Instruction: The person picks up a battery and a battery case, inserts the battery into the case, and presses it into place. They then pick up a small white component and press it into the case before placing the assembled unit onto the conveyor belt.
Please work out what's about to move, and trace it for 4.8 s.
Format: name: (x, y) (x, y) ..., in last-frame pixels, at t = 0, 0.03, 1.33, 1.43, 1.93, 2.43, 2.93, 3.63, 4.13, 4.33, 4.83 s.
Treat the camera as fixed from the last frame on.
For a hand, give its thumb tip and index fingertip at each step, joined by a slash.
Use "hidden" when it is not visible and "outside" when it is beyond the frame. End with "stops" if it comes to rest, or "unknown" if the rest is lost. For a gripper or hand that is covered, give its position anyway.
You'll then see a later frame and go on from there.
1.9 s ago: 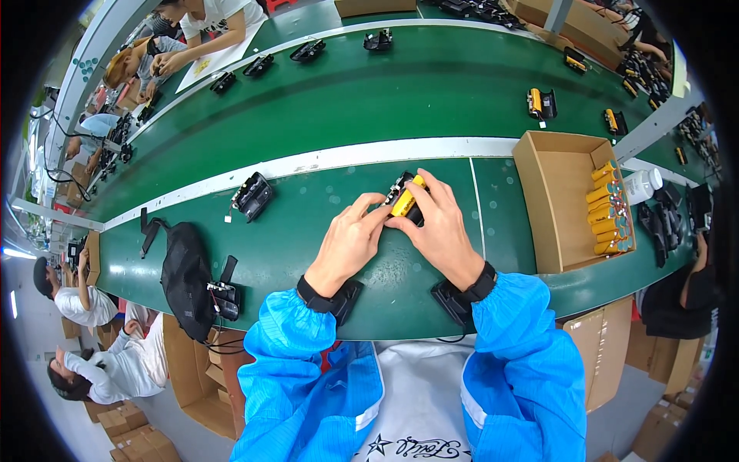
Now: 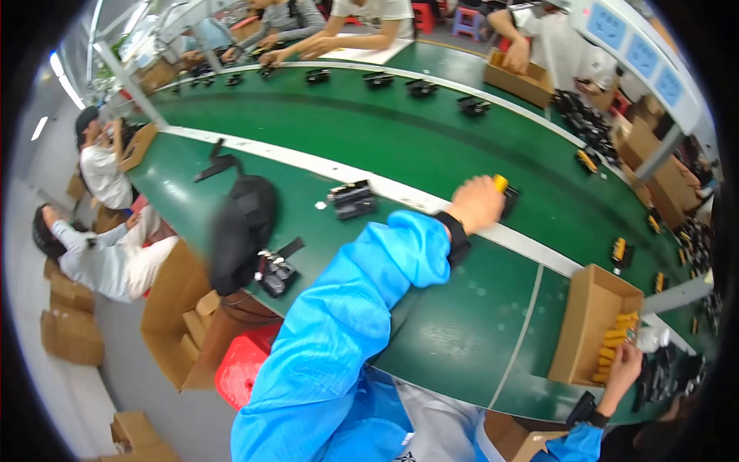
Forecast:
yellow cylindrical battery: (499, 185) (497, 179) (542, 212) stops
black plastic battery case: (507, 200) (505, 193) (547, 218) stops
yellow cylindrical battery: hidden hidden hidden hidden (598, 335) (516, 333) (505, 323) (499, 318) (495, 314) (491, 309) (486, 305)
black plastic battery case: (353, 200) (353, 200) (415, 220) (441, 239) (513, 278) (500, 266) (492, 267) (497, 275) (489, 276) (486, 274) (491, 269)
left hand: (500, 202)/(489, 199) (501, 197)/(488, 192) (396, 244)/(406, 201) (421, 260)/(433, 217) (500, 299)/(518, 248) (497, 315)/(507, 302) (490, 271)/(501, 247) (493, 280)/(492, 273) (489, 276)/(492, 260) (479, 279)/(480, 256) (480, 276)/(482, 252)
right hand: (620, 355)/(628, 347) (619, 357)/(627, 349) (598, 371)/(604, 364) (599, 369)/(607, 360) (598, 339)/(607, 309) (519, 334)/(513, 311) (505, 293)/(493, 292) (499, 285)/(500, 282) (504, 279)/(496, 282) (498, 270)/(494, 269) (487, 266)/(489, 263)

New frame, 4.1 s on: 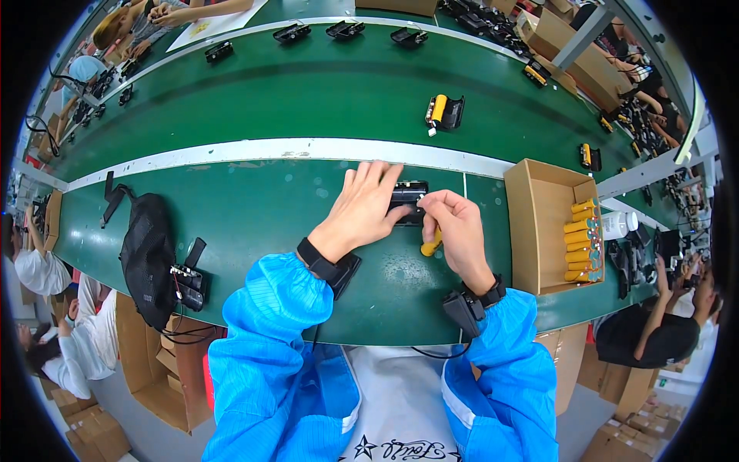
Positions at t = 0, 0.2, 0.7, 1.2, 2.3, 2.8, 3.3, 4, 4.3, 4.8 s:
yellow cylindrical battery: (431, 243) (425, 237) (418, 233) (420, 234) (443, 204) (424, 199) (417, 200) (415, 191) (427, 191) (404, 107)
black plastic battery case: (406, 202) (404, 201) (408, 192) (407, 193) (412, 197) (406, 192) (401, 191) (392, 192) (386, 189) (386, 122)
left hand: (408, 202)/(405, 182) (399, 209)/(391, 183) (399, 205)/(392, 177) (401, 207)/(391, 184) (403, 210)/(389, 187) (387, 216)/(386, 181) (373, 218)/(384, 204) (389, 206)/(380, 194) (382, 206)/(369, 192) (389, 129)/(370, 121)
right hand: (426, 199)/(418, 207) (415, 192)/(411, 192) (403, 191)/(405, 187) (401, 188)/(402, 186) (426, 218)/(428, 197) (394, 219)/(399, 195) (387, 219)/(393, 195) (384, 220)/(409, 177) (400, 222)/(418, 191) (574, 237)/(582, 218)

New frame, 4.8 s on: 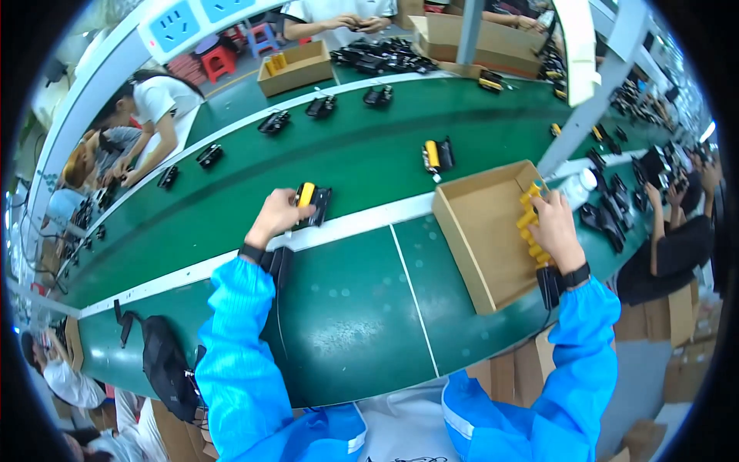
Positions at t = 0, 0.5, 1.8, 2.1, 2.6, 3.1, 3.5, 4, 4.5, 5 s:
yellow cylindrical battery: (306, 195) hidden (313, 176) stops
black plastic battery case: (314, 203) hidden (317, 178) stops
yellow cylindrical battery: hidden (539, 220) (374, 207) (376, 253) (416, 307) (368, 359) (382, 304) hidden hidden hidden
black plastic battery case: hidden (335, 106) (310, 269) (310, 269) (310, 269) (310, 269) (324, 264) (342, 279) (344, 281) (348, 280)
yellow cylindrical battery: hidden hidden (361, 285) (299, 300) (232, 314) stops
left hand: (316, 210)/(300, 208) (337, 116)/(318, 109) (386, 288)/(381, 266) (326, 286)/(332, 279) (342, 341)/(333, 311) (350, 326)/(343, 312) (325, 267)/(292, 274) (346, 294)/(329, 261) stops
right hand: (535, 228)/(535, 205) (545, 233)/(553, 218) (398, 222)/(376, 211) (389, 265)/(378, 243) (407, 324)/(394, 303) (368, 341)/(356, 336) (360, 281)/(354, 283) (343, 280)/(344, 277) stops

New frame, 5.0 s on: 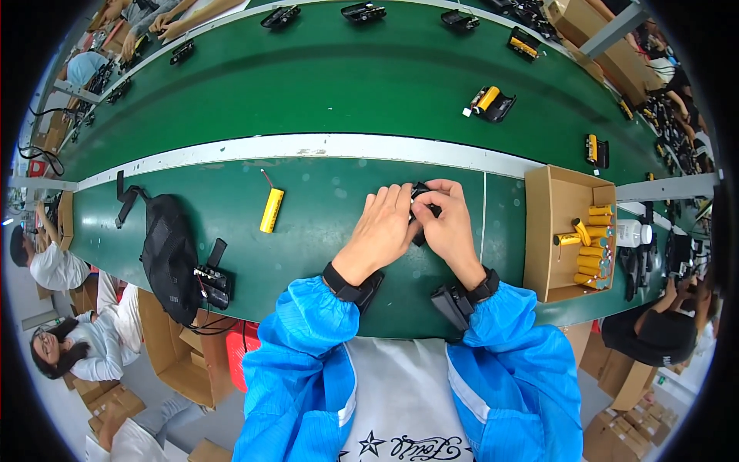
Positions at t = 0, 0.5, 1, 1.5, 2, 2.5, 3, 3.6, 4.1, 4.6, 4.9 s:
yellow cylindrical battery: hidden (439, 235) (448, 209) (427, 206) (427, 201) (415, 196) (449, 170) (496, 138) (534, 113) stops
black plastic battery case: (423, 208) (422, 205) (420, 205) (410, 203) (413, 195) (402, 194) (447, 183) (495, 149) (536, 119) stops
yellow cylindrical battery: hidden hidden hidden (568, 239) (568, 239) (568, 239) (574, 238) (609, 294) (539, 311) (466, 276) (470, 309)
black plastic battery case: hidden hidden hidden hidden hidden hidden hidden (517, 42) (511, 84) (424, 215) (424, 215)
left hand: (413, 223)/(409, 186) (418, 217)/(402, 184) (418, 218)/(397, 188) (401, 235)/(398, 202) (392, 226)/(400, 208) (398, 206)/(390, 180) (419, 184)/(398, 169) (521, 63)/(512, 49) (488, 131)/(484, 100) (453, 274)/(453, 250) (455, 277)/(454, 268)
right hand: (414, 205)/(415, 204) (442, 246)/(444, 227) (438, 224)/(440, 201) (413, 225)/(409, 206) (405, 221)/(408, 198) (397, 220)/(409, 180) (571, 240)/(572, 219) (601, 298)/(611, 289) (550, 311)/(532, 291) (451, 285)/(448, 277) (446, 292)/(444, 294)

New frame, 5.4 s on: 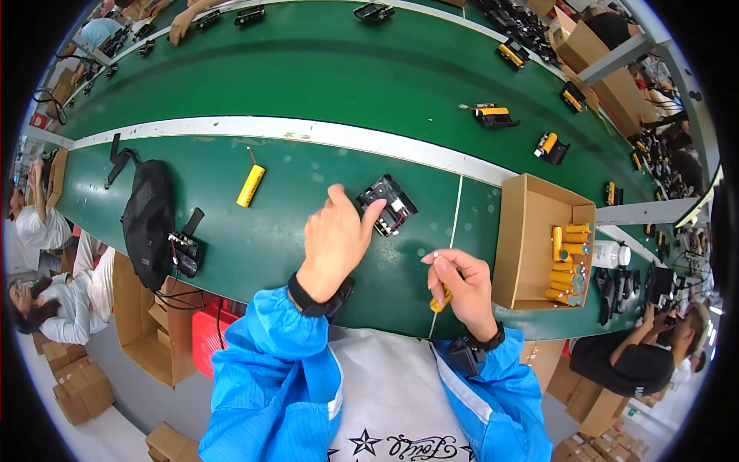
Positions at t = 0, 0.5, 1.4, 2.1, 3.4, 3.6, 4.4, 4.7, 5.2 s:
yellow cylindrical battery: (440, 300) hidden hidden hidden (424, 226) (436, 224) (440, 205) (423, 201) (419, 197)
black plastic battery case: (387, 204) (408, 210) (413, 206) (414, 205) (411, 201) (409, 202) (415, 203) (413, 197) (410, 195)
left hand: (376, 214)/(358, 206) (397, 213)/(395, 185) (400, 206)/(396, 183) (400, 220)/(402, 181) (406, 214)/(401, 181) (404, 217)/(398, 184) (405, 220)/(397, 186) (401, 223)/(397, 187) (390, 225)/(395, 206)
right hand: (436, 258)/(423, 264) (430, 241)/(428, 244) (424, 224)/(419, 224) (412, 200)/(414, 197) (429, 234)/(431, 225) (442, 238)/(436, 221) (422, 228)/(431, 203) (404, 223)/(412, 202) (400, 218)/(410, 192)

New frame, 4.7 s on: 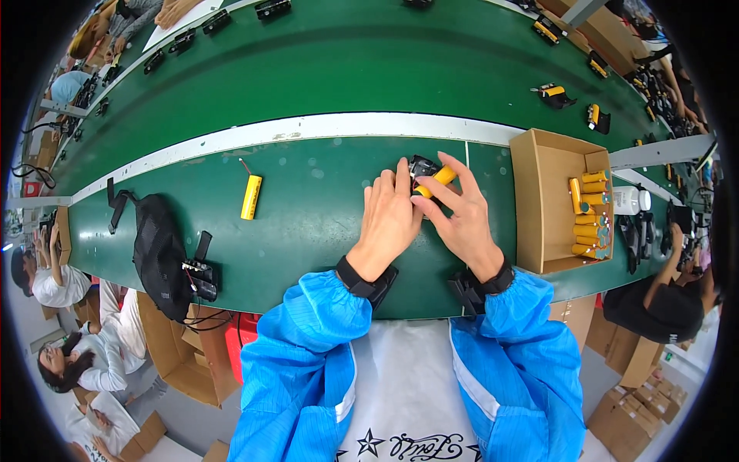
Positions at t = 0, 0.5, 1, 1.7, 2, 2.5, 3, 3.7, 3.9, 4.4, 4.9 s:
yellow cylindrical battery: (434, 182) (430, 178) (425, 173) (462, 162) (478, 166) (514, 80) stops
black plastic battery case: (423, 177) (420, 177) (416, 177) (456, 171) (479, 180) (516, 88) stops
yellow cylindrical battery: hidden hidden hidden hidden hidden (608, 226) (580, 284) (479, 261) (461, 277) (472, 264) (473, 258)
black plastic battery case: hidden hidden hidden (448, 5) (448, 5) (448, 5) (461, 13) (404, 183) (404, 183) (404, 183) (428, 195)
left hand: (415, 202)/(403, 167) (404, 208)/(405, 187) (404, 205)/(402, 174) (410, 184)/(394, 170) (425, 178)/(408, 154) (468, 58)/(454, 41) (466, 17)/outside (422, 218)/(442, 181) (450, 254)/(455, 239) (410, 207)/(389, 190) (420, 175)/(397, 154)
right hand: (418, 203)/(422, 179) (412, 198)/(418, 170) (408, 198)/(422, 156) (429, 204)/(436, 165) (583, 185)/(587, 182) (611, 221)/(610, 207) (596, 268)/(583, 275) (475, 237)/(462, 262) (455, 256)/(445, 274) (469, 239)/(456, 242) (475, 215)/(465, 220)

